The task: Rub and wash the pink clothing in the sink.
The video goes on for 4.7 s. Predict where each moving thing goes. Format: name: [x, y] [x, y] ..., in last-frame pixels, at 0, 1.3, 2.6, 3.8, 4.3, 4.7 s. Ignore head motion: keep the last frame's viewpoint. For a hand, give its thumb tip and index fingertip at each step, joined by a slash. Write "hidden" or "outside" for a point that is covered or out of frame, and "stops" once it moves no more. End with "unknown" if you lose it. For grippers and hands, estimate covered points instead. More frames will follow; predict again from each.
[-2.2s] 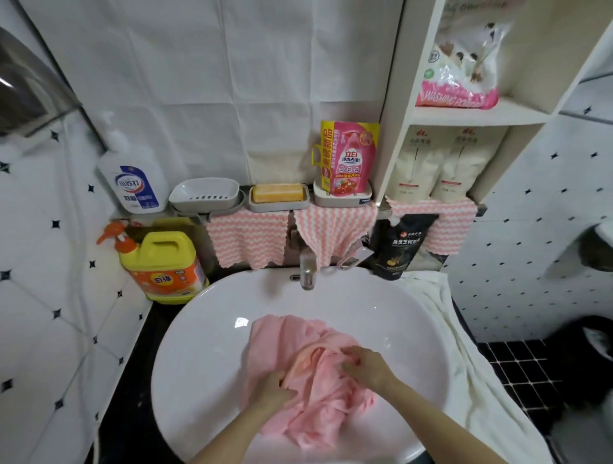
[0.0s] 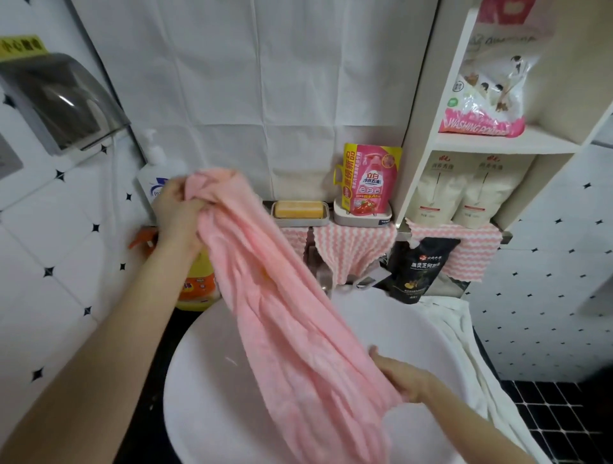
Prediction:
pink garment: [302, 330] [281, 394] [295, 364] [306, 379] [307, 366] [300, 358]
left hand: [209, 207]/[202, 184] [185, 332]/[188, 324] [157, 368]/[157, 357] [183, 337]/[182, 334] [182, 336]/[183, 336] [171, 336]/[172, 337]
right hand: [350, 358]/[341, 371] [353, 400]/[356, 390] [390, 377]/[379, 360] [347, 405]/[324, 393] [347, 379]/[342, 351] [357, 326]/[351, 317]

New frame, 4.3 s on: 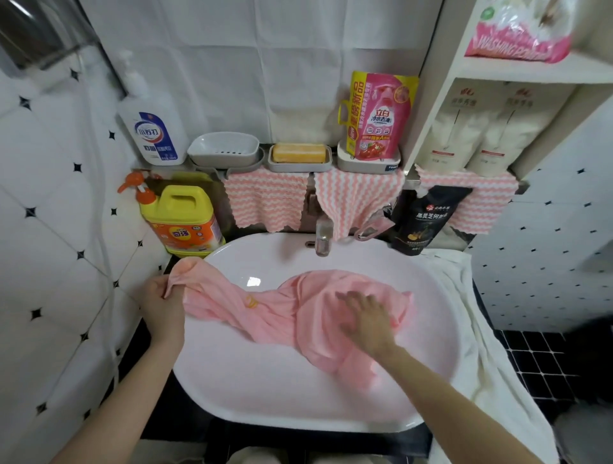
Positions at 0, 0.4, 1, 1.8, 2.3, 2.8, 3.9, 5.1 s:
pink garment: [305, 313] [298, 305] [300, 312] [299, 302] [288, 316] [288, 319] [283, 325] [287, 326]
left hand: [180, 282]/[180, 282] [168, 282]/[169, 283] [161, 275]/[160, 278] [153, 273]/[150, 277] [152, 219]/[144, 219] [199, 248]/[192, 246] [213, 258]/[207, 254] [221, 274]/[216, 273]
right hand: [344, 326]/[340, 300] [356, 275]/[351, 266] [368, 336]/[363, 344] [361, 349]/[364, 320] [409, 282]/[397, 270] [326, 371]/[326, 351] [353, 245]/[352, 230] [346, 291]/[360, 273]

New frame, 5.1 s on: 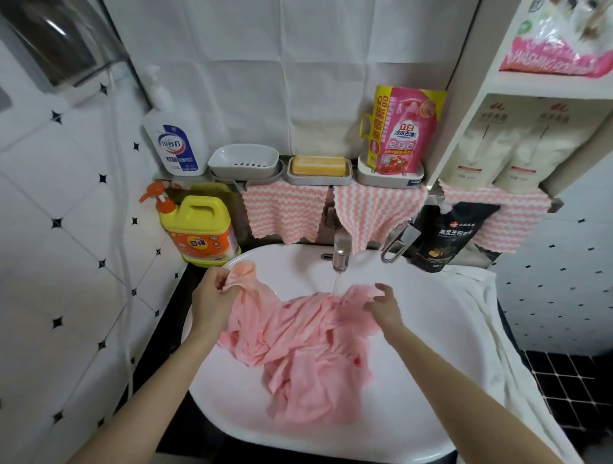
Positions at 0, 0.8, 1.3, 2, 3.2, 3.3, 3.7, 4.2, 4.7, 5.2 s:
pink garment: [302, 342] [298, 345] [296, 343] [319, 313] [311, 318] [313, 310] [318, 331] [319, 320] [314, 355] [295, 319]
left hand: [238, 286]/[233, 285] [246, 285]/[240, 287] [246, 288]/[243, 287] [243, 255]/[239, 252] [222, 275]/[217, 270] [220, 275]/[214, 268] [266, 285]/[259, 285] [257, 272]/[251, 273] [258, 320]/[256, 318] [226, 305]/[223, 297]
right hand: [363, 307]/[378, 288] [318, 373]/[324, 350] [317, 373]/[321, 351] [395, 323]/[389, 318] [374, 304]/[370, 303] [400, 290]/[400, 285] [326, 365]/[337, 330] [356, 344]/[355, 331] [325, 377]/[326, 317] [339, 378]/[341, 335]

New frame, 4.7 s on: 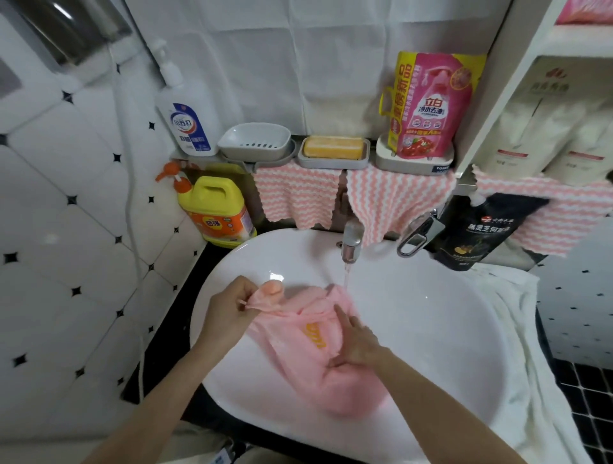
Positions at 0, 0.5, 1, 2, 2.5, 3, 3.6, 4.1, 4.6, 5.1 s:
pink garment: [316, 346] [299, 309] [302, 343] [314, 346] [313, 338] [312, 331] [281, 345] [289, 335] [313, 344] [314, 346]
left hand: [258, 307]/[254, 306] [230, 289]/[226, 282] [234, 329]/[231, 322] [252, 336]/[249, 331] [256, 322]/[244, 323] [272, 338]/[262, 337] [211, 331]/[206, 319] [205, 323]/[192, 326] [254, 336]/[242, 331] [242, 330]/[234, 328]
right hand: [330, 368]/[337, 308] [343, 372]/[349, 328] [327, 331]/[330, 288] [319, 354]/[328, 340] [345, 340]/[358, 308] [340, 321]/[349, 325] [305, 350]/[283, 292] [338, 325]/[346, 323] [328, 386]/[330, 348] [312, 392]/[329, 355]

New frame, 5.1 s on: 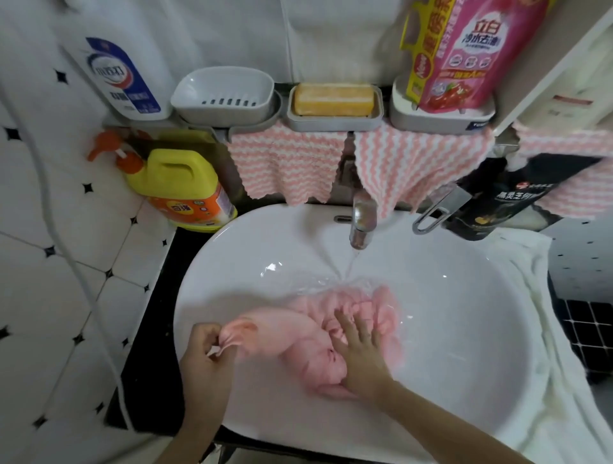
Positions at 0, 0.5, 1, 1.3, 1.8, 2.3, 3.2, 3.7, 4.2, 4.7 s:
pink garment: [321, 340] [311, 313] [320, 313] [338, 319] [316, 323] [307, 330] [310, 335] [320, 348] [302, 338] [318, 353]
left hand: [237, 340]/[227, 344] [248, 340]/[246, 333] [267, 349]/[262, 347] [246, 348]/[243, 342] [252, 362]/[249, 356] [240, 380]/[230, 366] [251, 372]/[234, 373] [233, 374]/[221, 371] [249, 364]/[228, 368] [234, 371]/[224, 367]
right hand: [321, 385]/[333, 338] [333, 306]/[341, 273] [347, 306]/[344, 289] [366, 306]/[380, 276] [306, 378]/[316, 334] [332, 284]/[352, 283] [333, 359]/[334, 335] [341, 321]/[348, 313] [316, 308]/[323, 312] [331, 353]/[344, 341]

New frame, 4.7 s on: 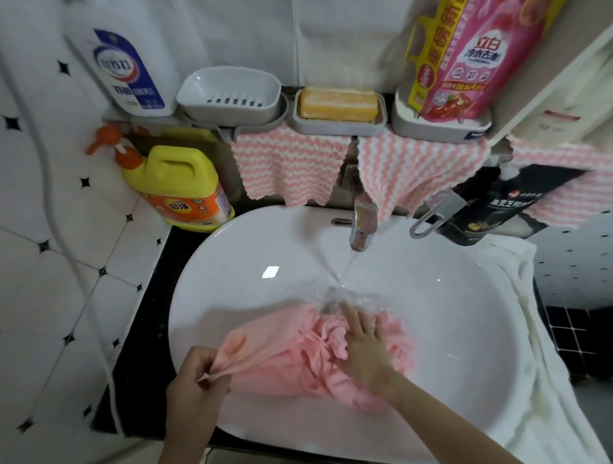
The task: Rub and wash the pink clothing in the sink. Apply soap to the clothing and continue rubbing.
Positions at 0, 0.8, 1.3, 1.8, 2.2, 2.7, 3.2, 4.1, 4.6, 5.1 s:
pink garment: [316, 354] [311, 358] [311, 356] [332, 356] [336, 360] [320, 313] [340, 334] [337, 335] [354, 341] [363, 332]
grey soap dish with yellow soap bar: [339, 111] [339, 111] [339, 111] [339, 111] [339, 111] [339, 111] [339, 111] [337, 114] [459, 265] [526, 295]
left hand: [235, 370]/[225, 367] [237, 371]/[233, 370] [240, 369]/[237, 368] [241, 350]/[238, 349] [250, 330]/[242, 329] [252, 273]/[235, 267] [314, 305]/[312, 308] [286, 276]/[279, 283] [359, 303]/[363, 298] [406, 335]/[409, 325]
right hand: [327, 354]/[339, 342] [320, 354]/[322, 327] [319, 350]/[321, 317] [407, 236]/[404, 238] [353, 331]/[361, 280] [347, 344]/[345, 326] [358, 314]/[355, 305] [369, 169]/[366, 144] [460, 308]/[482, 302] [525, 319]/[527, 323]

